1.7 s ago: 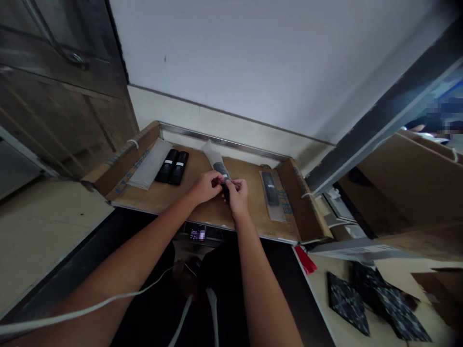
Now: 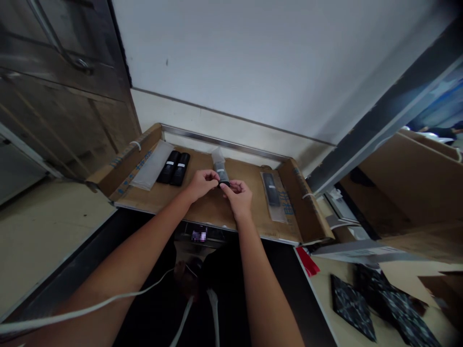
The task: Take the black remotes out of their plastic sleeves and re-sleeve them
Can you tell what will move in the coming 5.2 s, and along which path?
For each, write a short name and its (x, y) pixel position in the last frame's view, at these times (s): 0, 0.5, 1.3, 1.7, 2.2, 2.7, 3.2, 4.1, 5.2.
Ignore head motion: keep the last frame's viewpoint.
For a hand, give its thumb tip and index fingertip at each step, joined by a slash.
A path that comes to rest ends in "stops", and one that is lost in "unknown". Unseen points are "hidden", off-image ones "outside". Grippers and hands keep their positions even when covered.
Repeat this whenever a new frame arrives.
black remote: (222, 176) (222, 174) (220, 173) (217, 172) (216, 170) (214, 169) (217, 175) stops
clear plastic sleeve: (220, 166) (220, 167) (220, 169) (217, 171) (217, 173) (215, 173) (217, 180) (216, 180) (215, 175)
left hand: (217, 183)/(218, 181) (217, 183)/(218, 181) (217, 185)/(217, 183) (217, 187)/(218, 186) (218, 191)/(219, 190) (221, 187)/(223, 187) (218, 188)/(212, 199) (219, 188)/(218, 193) (207, 181)/(210, 180)
right hand: (222, 184)/(230, 183) (222, 186)/(230, 179) (222, 185)/(228, 181) (221, 187)/(227, 182) (224, 187)/(226, 188) (225, 189)/(223, 188) (229, 202)/(225, 195) (228, 198)/(228, 204) (213, 176)/(220, 171)

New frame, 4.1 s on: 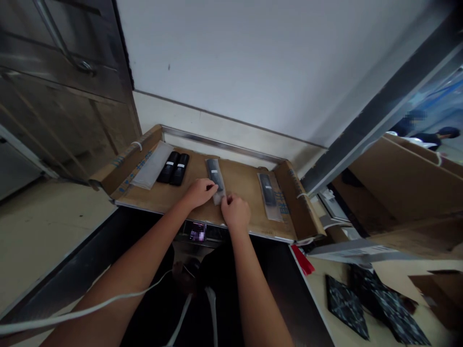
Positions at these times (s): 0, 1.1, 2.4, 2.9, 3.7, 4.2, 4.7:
black remote: (215, 175) (215, 174) (263, 188) stops
clear plastic sleeve: (216, 180) (215, 175) (263, 195) stops
clear plastic sleeve: (152, 165) (152, 165) (152, 165) (152, 165) (152, 165) (161, 159) (160, 160)
left hand: (218, 187)/(217, 193) (207, 181)/(210, 180) (208, 183)/(212, 182) (210, 185)/(214, 183) (166, 183)/(174, 181) (149, 183)/(153, 176) (146, 181)/(147, 182)
right hand: (227, 197)/(227, 203) (212, 176)/(219, 172) (249, 186)/(248, 186) (241, 186)/(239, 185) (217, 180)/(217, 183) stops

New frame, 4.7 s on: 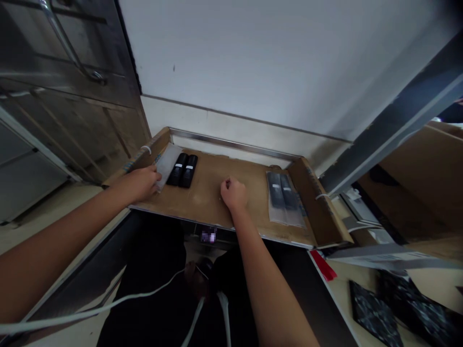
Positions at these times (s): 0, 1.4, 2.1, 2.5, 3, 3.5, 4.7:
black remote: (189, 171) hidden (241, 180) (240, 183) (241, 184) (240, 184) (236, 186)
clear plastic sleeve: (166, 165) (157, 164) (180, 164) (194, 163) (201, 164) stops
left hand: (156, 184)/(156, 185) (175, 177)/(173, 179) (204, 176)/(204, 178) (217, 167)/(217, 169) (220, 173)/(221, 171) (217, 174)/(220, 171) (217, 175)/(220, 175)

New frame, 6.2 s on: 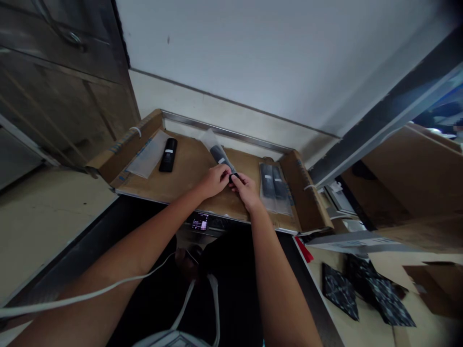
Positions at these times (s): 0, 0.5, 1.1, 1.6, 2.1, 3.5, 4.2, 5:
black remote: (226, 166) (221, 165) (215, 162) stops
clear plastic sleeve: (217, 152) (215, 158) (216, 163) (216, 165) (215, 165) (219, 171) (218, 172) (213, 164)
left hand: (227, 175)/(230, 176) (226, 175)/(228, 175) (226, 183)/(229, 181) (223, 186)/(225, 186) (224, 185)/(229, 183) (222, 178)/(225, 178) (230, 178)/(224, 191) (199, 154)/(207, 167)
right hand: (232, 176)/(229, 177) (229, 181)/(232, 172) (228, 182)/(229, 181) (226, 182)/(227, 182) (228, 182)/(228, 183) (239, 193)/(238, 184) (230, 198)/(225, 198) (211, 171)/(216, 164)

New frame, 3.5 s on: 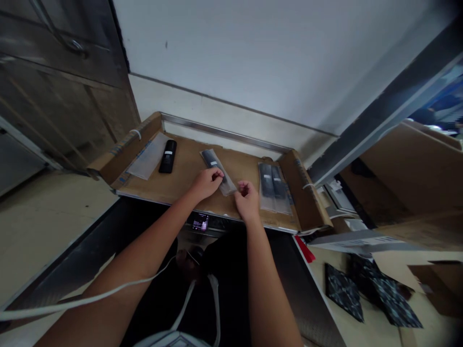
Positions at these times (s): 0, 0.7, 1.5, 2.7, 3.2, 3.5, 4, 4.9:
black remote: (214, 165) (214, 165) (213, 164) (270, 180) stops
clear plastic sleeve: (218, 172) (217, 172) (213, 165) (270, 186) stops
black remote: (168, 156) (168, 156) (168, 156) (168, 156) (173, 154) (204, 171) (210, 175) (211, 172)
left hand: (221, 178)/(224, 178) (228, 179)/(224, 191) (198, 155)/(206, 167) (209, 168)/(209, 166) (179, 166)/(177, 155) (196, 167)/(195, 163) (200, 167)/(204, 173) (197, 165)/(198, 170)
right hand: (238, 193)/(238, 184) (230, 198)/(224, 198) (210, 171)/(216, 164) (226, 172)/(222, 175) (225, 172)/(222, 175) (215, 172)/(218, 177) (207, 176)/(216, 175) (211, 180)/(219, 176)

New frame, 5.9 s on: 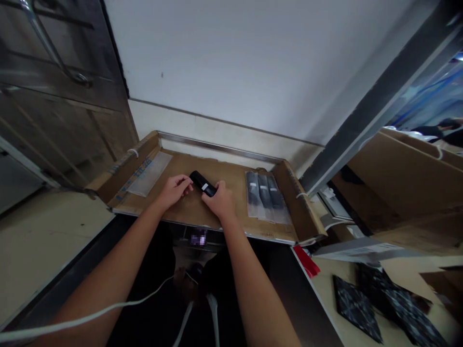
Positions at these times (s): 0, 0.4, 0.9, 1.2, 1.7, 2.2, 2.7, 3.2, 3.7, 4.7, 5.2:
black remote: (205, 186) (216, 179) (215, 180) (215, 180) (219, 177) (212, 178) (212, 179) (212, 179) (210, 180) (213, 179) (215, 180)
clear plastic sleeve: (150, 173) (150, 173) (156, 172) (157, 172) (181, 165) (181, 159) (180, 157) (181, 153) (183, 153) (189, 158) (193, 160)
left hand: (192, 180)/(193, 185) (191, 180)/(192, 184) (138, 190)/(148, 184) (141, 192)/(147, 191) (194, 174)/(192, 176) (199, 166)/(200, 167) (196, 163)/(197, 165) (198, 162)/(198, 164) (197, 162)/(199, 163) (204, 171)/(206, 171) (209, 176)/(211, 175)
right hand: (206, 194)/(215, 188) (211, 189)/(218, 185) (212, 190)/(217, 188) (212, 190)/(217, 188) (214, 185)/(218, 184) (213, 187)/(212, 183) (213, 188)/(212, 184) (214, 187)/(212, 182) (214, 189)/(212, 184) (214, 186)/(215, 182) (215, 185)/(217, 180)

